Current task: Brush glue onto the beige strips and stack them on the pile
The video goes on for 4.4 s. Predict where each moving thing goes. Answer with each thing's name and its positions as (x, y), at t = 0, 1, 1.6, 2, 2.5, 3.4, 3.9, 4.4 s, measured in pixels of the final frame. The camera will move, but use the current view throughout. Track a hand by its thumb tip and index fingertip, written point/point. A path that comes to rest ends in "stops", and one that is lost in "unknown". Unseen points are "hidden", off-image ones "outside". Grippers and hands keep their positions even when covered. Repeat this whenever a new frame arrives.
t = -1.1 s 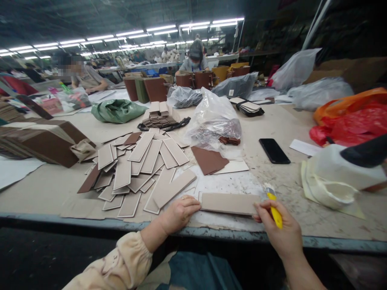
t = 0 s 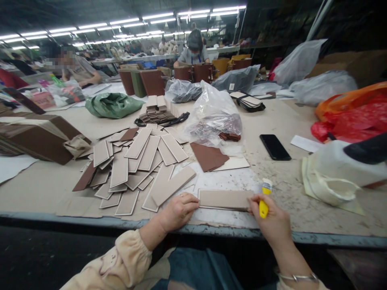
yellow-handled glue brush: (265, 201) (262, 200) (260, 198) (259, 197) (260, 199) (259, 198) (227, 205) (242, 202)
right hand: (250, 200)/(252, 201) (250, 200)/(250, 200) (249, 199)/(249, 199) (250, 199)/(249, 200) (250, 199)/(248, 200) (246, 200)/(246, 200) (214, 221)/(218, 208) (230, 210)/(234, 199)

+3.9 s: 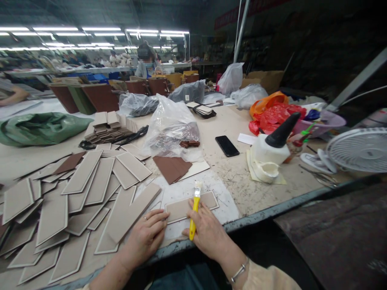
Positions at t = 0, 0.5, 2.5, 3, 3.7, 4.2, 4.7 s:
yellow-handled glue brush: (195, 213) (208, 205) (224, 205) (212, 206) (218, 201) (222, 202) (232, 200)
beige strip: (190, 207) (187, 209) (190, 242) (170, 240) (82, 171) stops
brown leather panel with pale backing: (190, 208) (190, 208) (189, 240) (172, 238) (84, 170) hidden hidden
brown leather panel with pale backing: (172, 168) (172, 168) (172, 168) (172, 168) (172, 168) (174, 167) (163, 163)
right hand: (185, 235)/(186, 219) (199, 216)/(201, 204) (216, 206)/(216, 210) (199, 213)/(204, 212) (204, 208)/(205, 201) (211, 207)/(209, 200) (225, 205)/(222, 194)

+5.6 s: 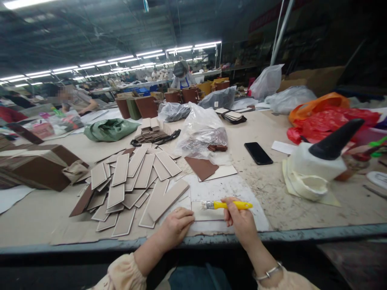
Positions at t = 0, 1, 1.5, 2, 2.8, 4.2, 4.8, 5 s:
yellow-handled glue brush: (227, 205) (244, 205) (243, 206) (219, 210) (258, 206) (251, 205) (242, 208) (241, 207)
left hand: (191, 221)/(197, 220) (191, 222)/(197, 221) (190, 222)/(196, 223) (191, 222)/(196, 223) (191, 222)/(195, 224) (164, 208)/(164, 197) (164, 202)/(163, 195) (162, 201)/(161, 194)
right hand: (228, 199)/(223, 203) (242, 199)/(240, 206) (240, 200)/(237, 206) (218, 205)/(216, 211) (256, 202)/(254, 203) (243, 208)/(241, 200) (235, 210)/(232, 204) (234, 210)/(231, 203)

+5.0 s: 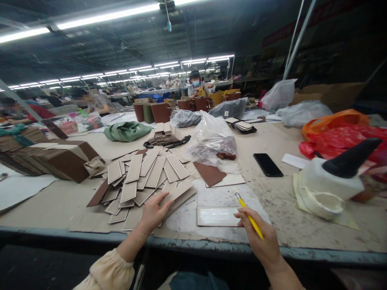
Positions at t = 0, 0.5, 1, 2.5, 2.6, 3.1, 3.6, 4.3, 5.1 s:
yellow-handled glue brush: (249, 216) (251, 217) (259, 212) (250, 210) (249, 211) (248, 209) (247, 208) (247, 209) (222, 218)
beige strip: (175, 195) (219, 221) (226, 213) (221, 213) stops
left hand: (171, 201)/(170, 194) (204, 237)/(207, 219) (194, 223)/(202, 222) (195, 224)/(200, 224) (195, 224)/(200, 224) (195, 224)/(200, 225) (194, 224)/(200, 225) (196, 224)/(201, 226) (197, 222)/(200, 227)
right hand: (242, 218)/(239, 211) (241, 217)/(243, 218) (250, 211)/(253, 214) (245, 209)/(243, 209) (245, 209)/(243, 209) (243, 208)/(242, 208) (243, 208)/(241, 208) (243, 208)/(241, 210) (215, 232)/(216, 219)

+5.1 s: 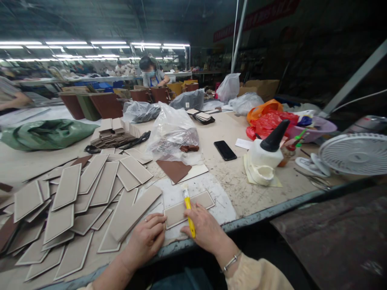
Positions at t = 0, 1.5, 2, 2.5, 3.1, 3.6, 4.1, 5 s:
yellow-handled glue brush: (189, 213) (218, 200) (217, 202) (216, 204) (217, 204) (227, 203) (229, 201) (182, 211)
brown leather panel with pale backing: (188, 209) (189, 230) (181, 232) (108, 191) hidden hidden hidden hidden
beige strip: (188, 209) (190, 226) (184, 227) (110, 189) (115, 190) stops
brown leather panel with pale backing: (174, 171) (174, 171) (174, 171) (174, 171) (175, 169) (168, 166) (188, 208) (187, 212)
left hand: (164, 228)/(168, 231) (174, 226)/(167, 238) (158, 248)/(155, 254) (88, 207)/(94, 210) (183, 183)/(177, 173) (170, 172)/(171, 174) (166, 210)/(167, 213) (160, 231)/(165, 228)
right hand: (184, 230)/(184, 217) (210, 204)/(213, 202) unknown

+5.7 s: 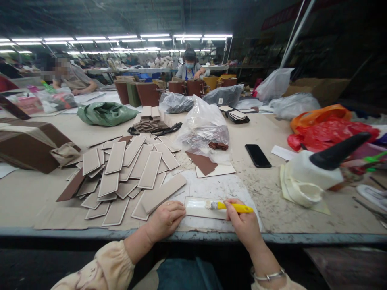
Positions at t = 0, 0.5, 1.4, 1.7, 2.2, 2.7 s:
yellow-handled glue brush: (231, 207) (254, 212) (221, 208) (244, 210) (265, 210) (271, 210)
left hand: (183, 215)/(188, 215) (183, 215)/(188, 215) (184, 215)/(188, 216) (184, 215)/(188, 217) (184, 215)/(188, 217) (178, 210)/(181, 204)
right hand: (229, 202)/(225, 205) (250, 207)/(249, 209) (218, 203)/(216, 208) (239, 205)/(239, 209) (258, 204)/(254, 209) (267, 203)/(263, 205)

